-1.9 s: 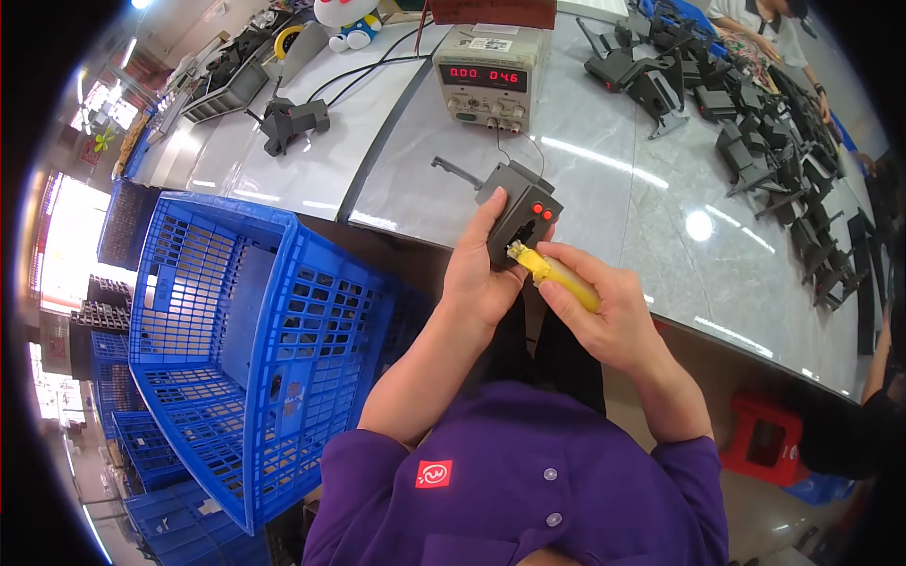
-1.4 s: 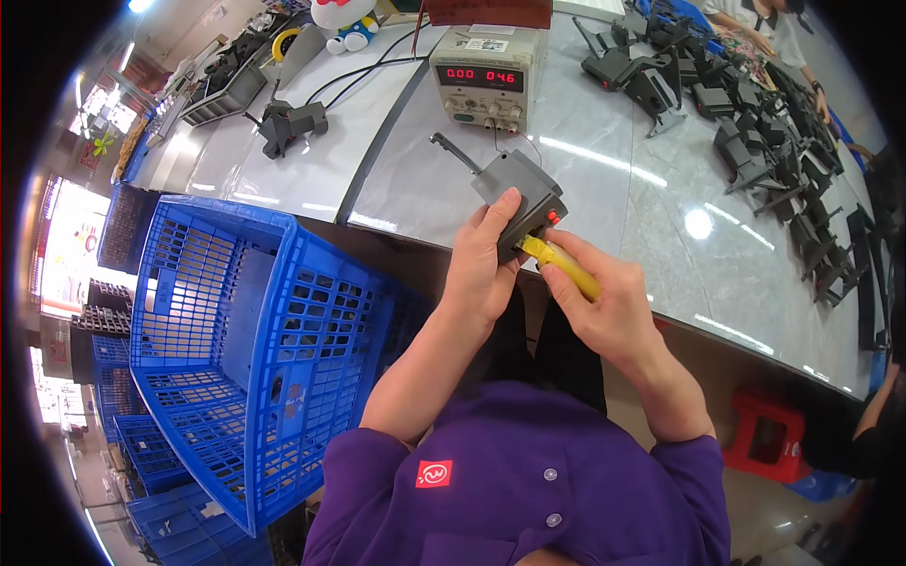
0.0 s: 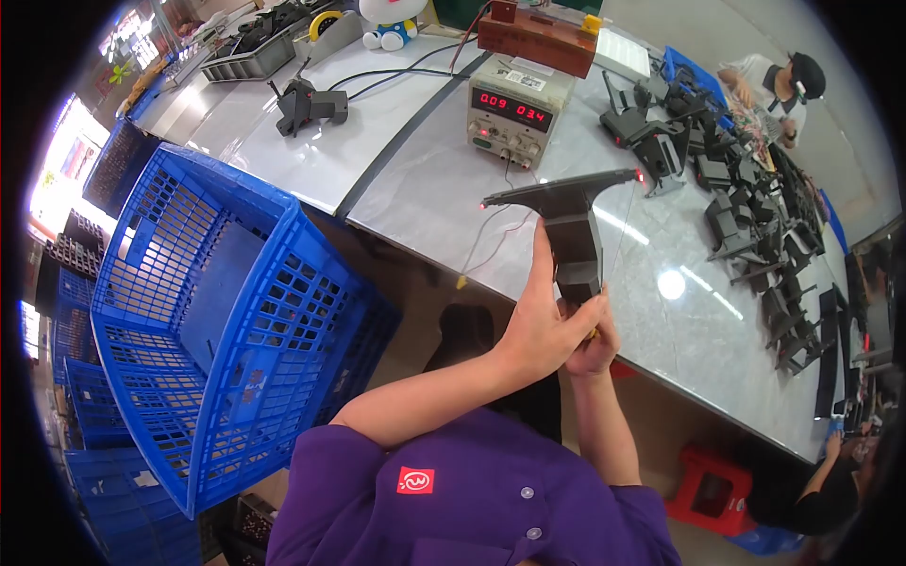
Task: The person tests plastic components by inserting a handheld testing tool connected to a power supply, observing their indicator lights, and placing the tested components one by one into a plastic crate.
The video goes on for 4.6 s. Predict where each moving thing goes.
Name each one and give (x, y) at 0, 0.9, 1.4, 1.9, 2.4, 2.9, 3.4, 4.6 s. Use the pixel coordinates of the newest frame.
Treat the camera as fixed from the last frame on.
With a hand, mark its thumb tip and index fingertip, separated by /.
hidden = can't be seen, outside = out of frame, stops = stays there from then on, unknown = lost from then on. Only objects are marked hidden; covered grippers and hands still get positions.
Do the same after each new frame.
yellow handheld testing tool: (587, 333) (740, 267) (733, 274) (663, 297) (607, 332) (601, 315) (587, 315) (649, 296)
dark gray plastic component: (571, 229) (217, 249) hidden hidden hidden hidden hidden hidden
dark gray plastic component: (726, 225) (726, 225) (719, 231) (618, 265) (562, 244) (571, 249) (571, 236) (640, 218)
left hand: (602, 301)/(557, 218) (218, 238)/(194, 229) (285, 219)/(271, 201) (589, 287)/(606, 243) (545, 216)/(565, 229) (566, 232)/(576, 245) (567, 224)/(575, 236) (584, 487)/(632, 224)
right hand: (599, 307)/(587, 271) (714, 254)/(732, 250) (706, 263)/(714, 270) (625, 313)/(638, 301) (594, 344)/(613, 302) (590, 322)/(594, 293) (573, 315)/(599, 291) (653, 301)/(672, 263)

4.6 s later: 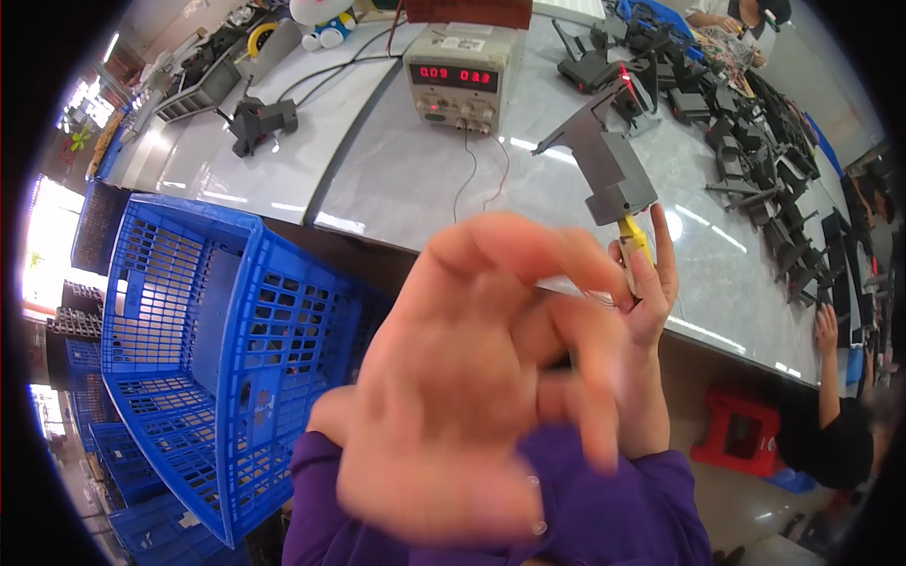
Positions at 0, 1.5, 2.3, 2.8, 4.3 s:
yellow handheld testing tool: (634, 248) (637, 263) (599, 314) (561, 322) hidden
dark gray plastic component: (609, 163) (610, 177) (600, 216) (579, 238) hidden
left hand: (501, 535)/(537, 174) (479, 551)/(512, 286) (528, 173)/(527, 161) (556, 199)/(544, 188) unknown
right hand: (639, 253)/(655, 206) (643, 261)/(653, 216) (627, 309)/(591, 296) (595, 314)/(559, 297) unknown

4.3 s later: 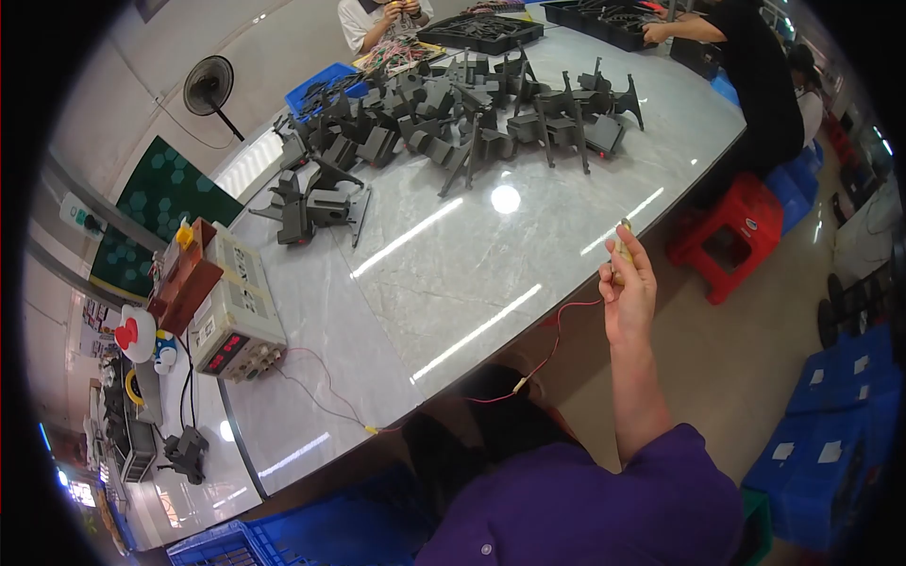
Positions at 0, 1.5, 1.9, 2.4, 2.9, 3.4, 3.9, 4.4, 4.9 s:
yellow handheld testing tool: hidden (621, 165) (488, 183) (581, 180) (596, 169) (572, 170) (602, 193) (512, 227) outside
dark gray plastic component: hidden hidden hidden (539, 46) (539, 46) (554, 64) (537, 42) (249, 277) (267, 431)
dark gray plastic component: hidden (572, 226) (461, 283) (453, 289) stops
dark gray plastic component: hidden (552, 132) (529, 167) stops

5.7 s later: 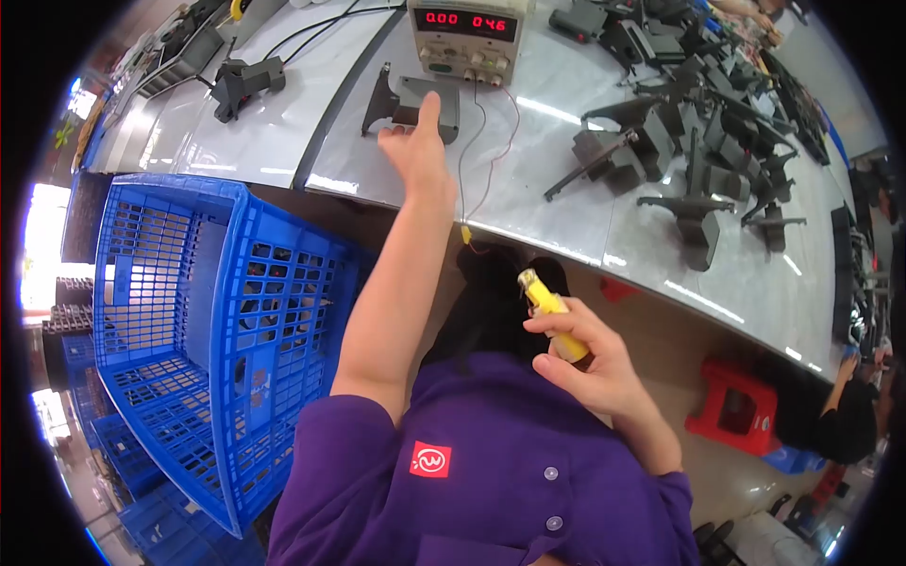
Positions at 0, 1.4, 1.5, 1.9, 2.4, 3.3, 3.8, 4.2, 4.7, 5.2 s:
yellow handheld testing tool: (552, 314) (618, 284) (612, 284) (611, 281) (607, 285) (611, 292) (593, 297) (598, 295) (604, 293) (590, 295)
dark gray plastic component: (420, 108) (588, 201) (585, 190) (585, 191) (582, 187) (612, 209) (592, 251) (537, 174) (623, 200) (614, 215)
left hand: (436, 104)/(404, 114) (572, 167)/(578, 177) (572, 164)/(575, 172) (561, 154)/(578, 168) (573, 163)/(582, 167) (594, 216)/(585, 189) (617, 174)/(633, 152) (644, 197)/(661, 143) (512, 153)/(511, 121) (581, 172)/(562, 151)
right hand: (540, 367)/(530, 325) (604, 287)/(617, 249) (597, 283)/(621, 247) (594, 286)/(631, 226) (587, 291)/(627, 218) (626, 285)/(607, 241) (602, 300)/(580, 257) (625, 284)/(596, 261) (631, 283)/(593, 271) (623, 290)/(593, 281)

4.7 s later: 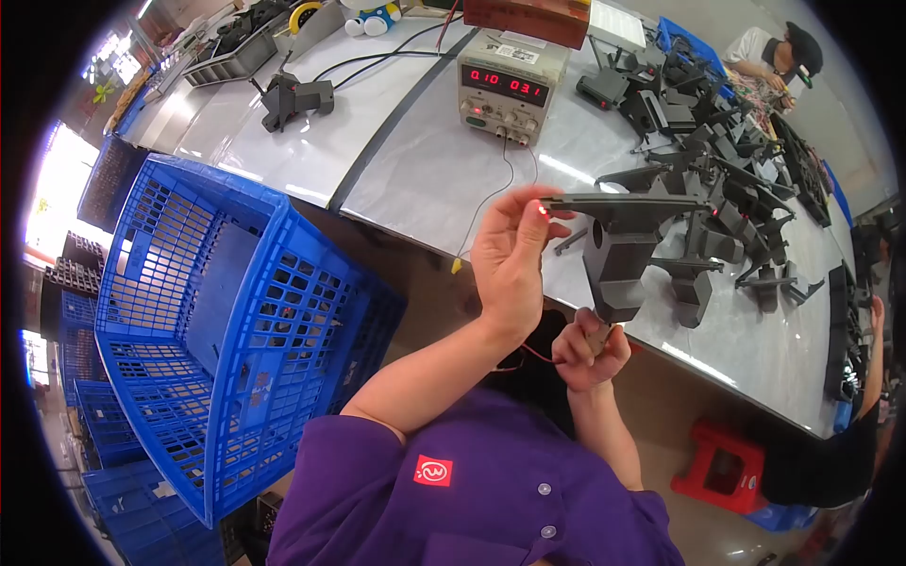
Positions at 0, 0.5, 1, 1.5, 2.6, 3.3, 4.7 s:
yellow handheld testing tool: (599, 337) (585, 337) (581, 295) (662, 319) (693, 301) (685, 306) (627, 328)
dark gray plastic component: (619, 255) (609, 266) (565, 213) (297, 148) hidden hidden hidden
dark gray plastic component: (689, 284) (689, 284) (689, 284) (689, 284) (623, 361) (604, 285) (569, 241)
left hand: (534, 209)/(536, 182) (586, 229)/(573, 211) (549, 210)/(569, 214) (299, 164)/(280, 161) (608, 270)/(653, 327) (607, 273)/(618, 272) (604, 243)/(610, 253)
right hand: (623, 330)/(590, 317) (615, 335)/(589, 325) (567, 305)/(600, 263) (645, 339)/(660, 296) (673, 345)/(688, 303) (638, 308)/(673, 279) (616, 325)/(634, 299)

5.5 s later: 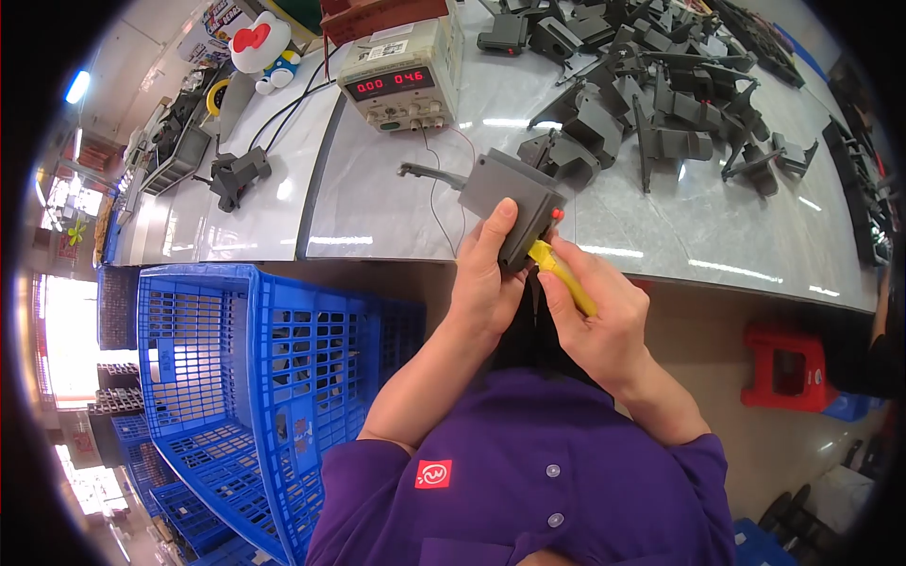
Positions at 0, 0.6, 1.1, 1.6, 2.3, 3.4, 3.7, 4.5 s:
yellow handheld testing tool: (563, 277) (574, 281) (595, 274) (555, 291) (573, 145) (547, 291) (545, 278) (541, 280)
dark gray plastic component: (508, 202) (516, 201) (535, 182) (503, 197) hidden hidden hidden hidden
dark gray plastic component: (561, 157) (561, 157) (561, 157) (561, 157) (539, 161) (479, 221) (493, 223) (491, 207)
left hand: (505, 198)/(534, 202) (513, 197)/(539, 197) (572, 233)/(537, 179) (509, 233)/(453, 185) (227, 330)/(211, 332) (457, 207)/(494, 198) (473, 205)/(508, 203) (486, 202)/(512, 199)
right hand: (550, 276)/(562, 242) (559, 287)/(573, 217) (599, 261)/(581, 208) (539, 310)/(552, 274) (532, 164)/(555, 144) (538, 303)/(535, 259) (533, 288)/(526, 259) (526, 284)/(535, 244)

